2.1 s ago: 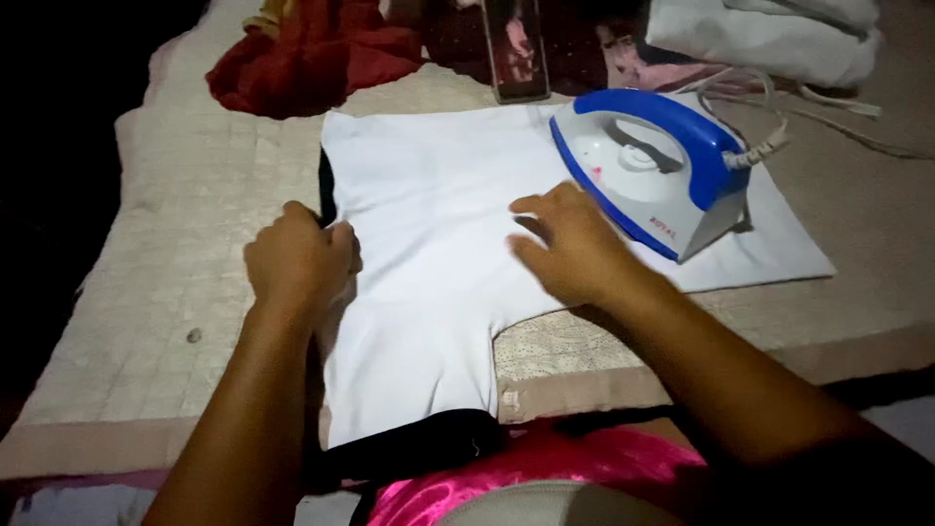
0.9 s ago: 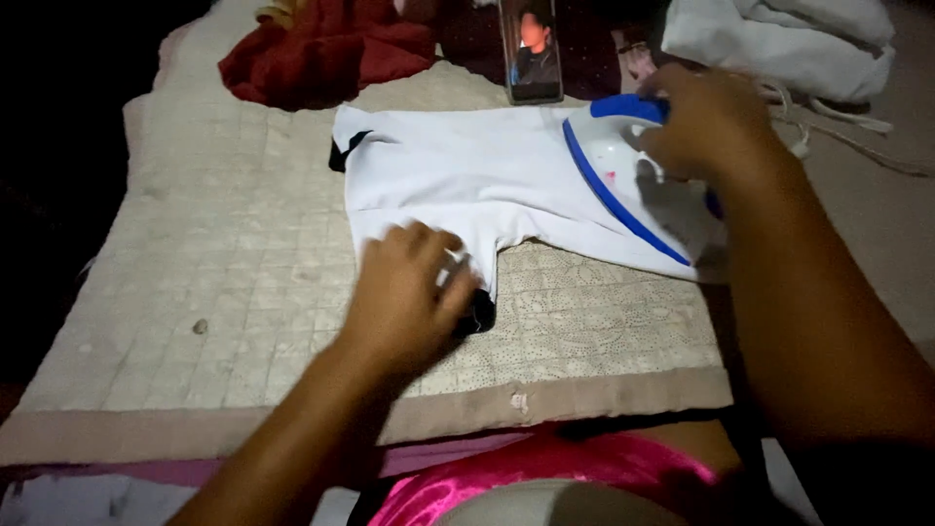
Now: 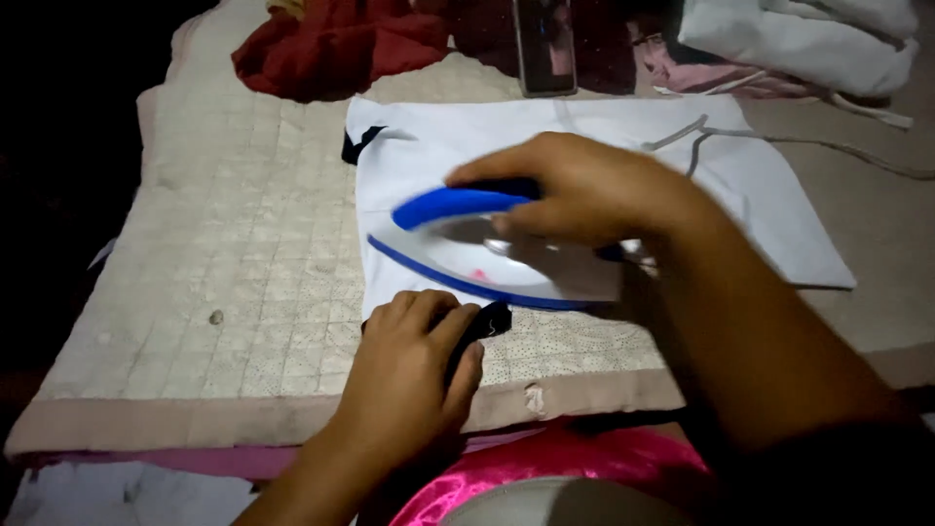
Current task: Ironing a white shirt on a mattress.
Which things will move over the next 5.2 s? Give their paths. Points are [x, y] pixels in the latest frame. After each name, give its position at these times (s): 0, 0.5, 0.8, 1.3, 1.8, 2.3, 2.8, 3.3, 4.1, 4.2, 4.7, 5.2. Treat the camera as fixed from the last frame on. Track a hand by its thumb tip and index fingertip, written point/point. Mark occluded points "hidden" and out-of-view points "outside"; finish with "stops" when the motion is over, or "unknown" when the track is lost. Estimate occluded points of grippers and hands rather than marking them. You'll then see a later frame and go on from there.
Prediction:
blue and white iron: [504, 251] [495, 257] [470, 254] [503, 257] [508, 257] [463, 257] [445, 256] [512, 258] [451, 266] [453, 261] [503, 268] [491, 265]
left hand: [476, 351]/[475, 314] [475, 350]/[471, 311] [473, 346]/[470, 312] [463, 346]/[469, 321] [460, 339]/[460, 330] [460, 340]/[458, 331] [464, 336]/[462, 326] [462, 332]/[465, 321] [456, 345]/[455, 340] [460, 342]/[454, 337] [457, 335]/[456, 328] [457, 332]/[453, 327]
right hand: [496, 226]/[448, 167] [474, 242]/[434, 190] [435, 234]/[415, 196] [470, 238]/[449, 206] [464, 239]/[444, 206] [415, 236]/[397, 201] [405, 235]/[383, 197] [481, 234]/[457, 203] [424, 235]/[406, 207] [416, 240]/[400, 209] [475, 243]/[450, 211] [455, 242]/[442, 216]

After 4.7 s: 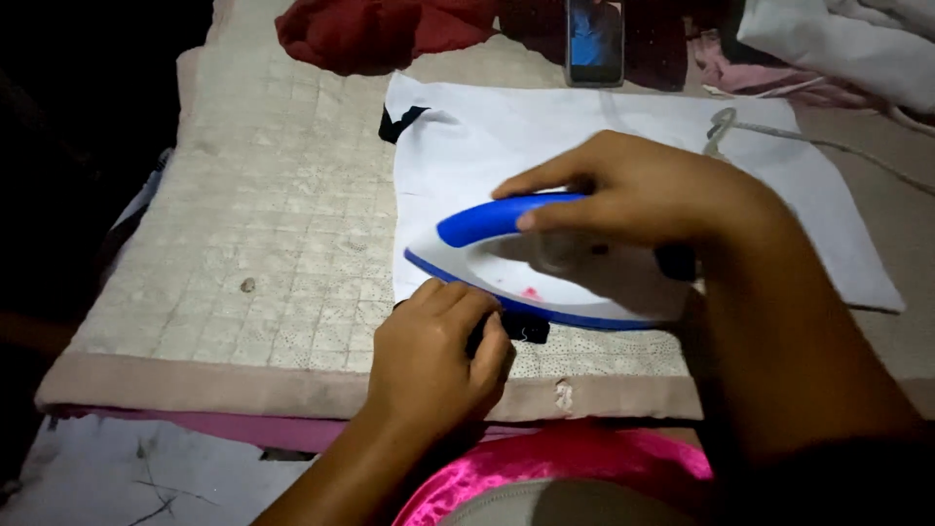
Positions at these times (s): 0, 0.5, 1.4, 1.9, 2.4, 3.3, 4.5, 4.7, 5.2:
blue and white iron: [552, 260] [540, 257] [555, 259] [535, 251] [528, 246] [568, 256] [564, 259] [515, 205] [601, 244]
left hand: [495, 324]/[493, 317] [495, 321]/[491, 316] [497, 320]/[493, 312] [499, 320]/[495, 315] [501, 312]/[500, 301] [501, 315]/[497, 307] [502, 310]/[499, 309] [503, 312]/[500, 309] [504, 270]/[490, 282]
right hand: [524, 232]/[497, 198] [503, 229]/[489, 202] [526, 225]/[513, 196] [496, 222]/[477, 191] [491, 218]/[481, 186] [534, 227]/[508, 191] [525, 221]/[526, 184] [485, 153]/[491, 111] [566, 195]/[569, 155]

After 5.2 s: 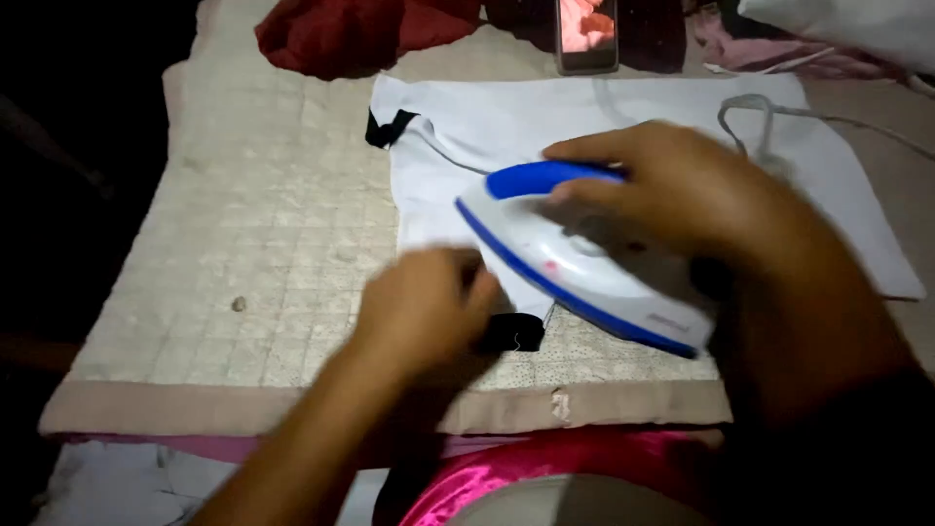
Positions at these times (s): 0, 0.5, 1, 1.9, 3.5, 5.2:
blue and white iron: [592, 248] [538, 180] [699, 195] [732, 189] [670, 171] outside
left hand: [494, 279]/[481, 290] [438, 189]/[410, 142] [435, 197]/[415, 151] [435, 195]/[413, 148] [433, 196]/[415, 152] [429, 194]/[377, 154]
right hand: [551, 201]/[554, 156] [495, 132]/[499, 91] [698, 149]/[699, 114] [713, 141]/[708, 109] [621, 126]/[615, 90] [828, 233]/[869, 201]

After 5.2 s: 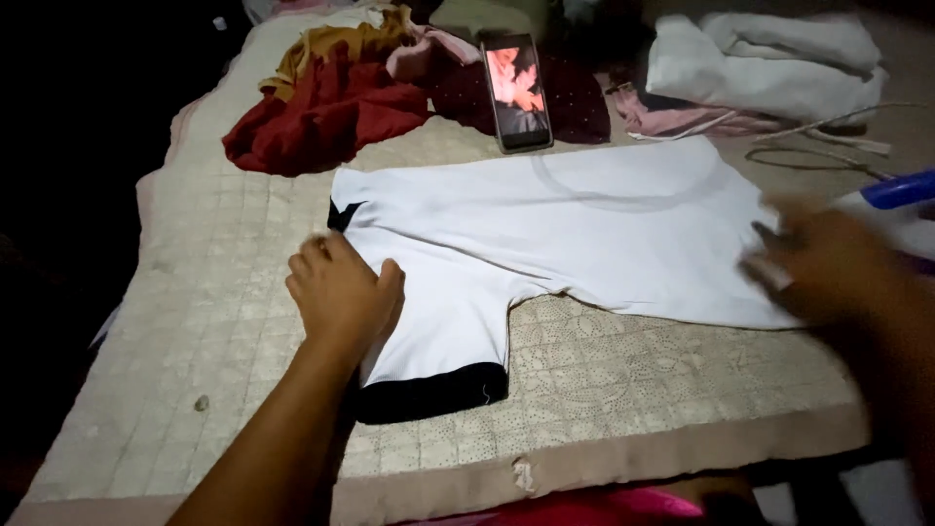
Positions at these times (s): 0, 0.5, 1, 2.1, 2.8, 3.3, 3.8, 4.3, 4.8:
white shirt with black trim: [570, 241] [571, 287] [558, 241] [567, 330] [551, 252] [552, 269] [562, 358] [549, 343] [538, 340]
left hand: [390, 264]/[339, 233] [356, 352]/[376, 340] [308, 210]/[332, 230] [389, 245]/[340, 229] [378, 202]/[335, 203] [367, 326]/[353, 343] [382, 299]/[358, 258] [362, 154]/[369, 151] [391, 180]/[383, 164]

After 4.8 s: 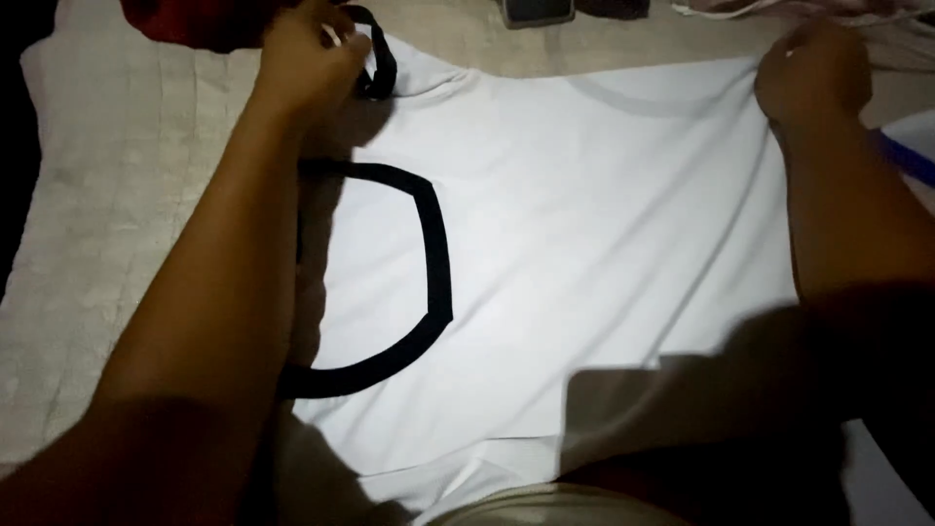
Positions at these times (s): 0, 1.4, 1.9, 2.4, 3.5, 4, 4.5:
white shirt with black trim: [548, 270] [583, 255] stops
blue and white iron: [909, 149] hidden hidden hidden [882, 212] [860, 170] [872, 179]
left hand: [368, 56]/[355, 32] [546, 146]/[528, 121] [769, 359]/[780, 275] [873, 398]/[897, 351] [827, 336]/[827, 304] [819, 343]/[834, 278] [812, 336]/[824, 279]

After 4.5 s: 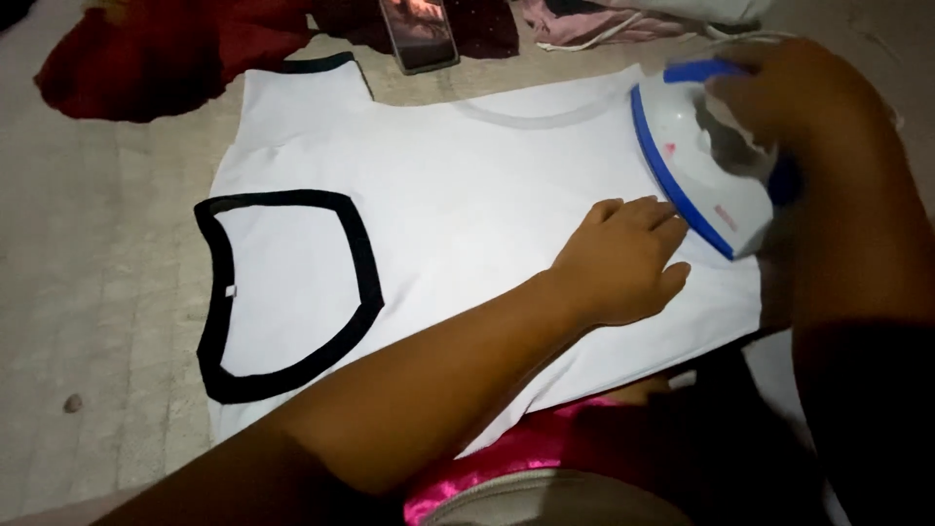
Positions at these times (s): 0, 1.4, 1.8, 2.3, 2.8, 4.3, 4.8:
blue and white iron: [711, 150] [706, 149] [702, 140] [716, 166] [694, 143] [673, 140] [671, 132]
right hand: [715, 90]/[728, 55] [702, 88]/[709, 71] [707, 76]/[720, 63] [717, 104]/[728, 67] [685, 87]/[693, 53] [663, 84]/[665, 52] [662, 72]/[664, 45]

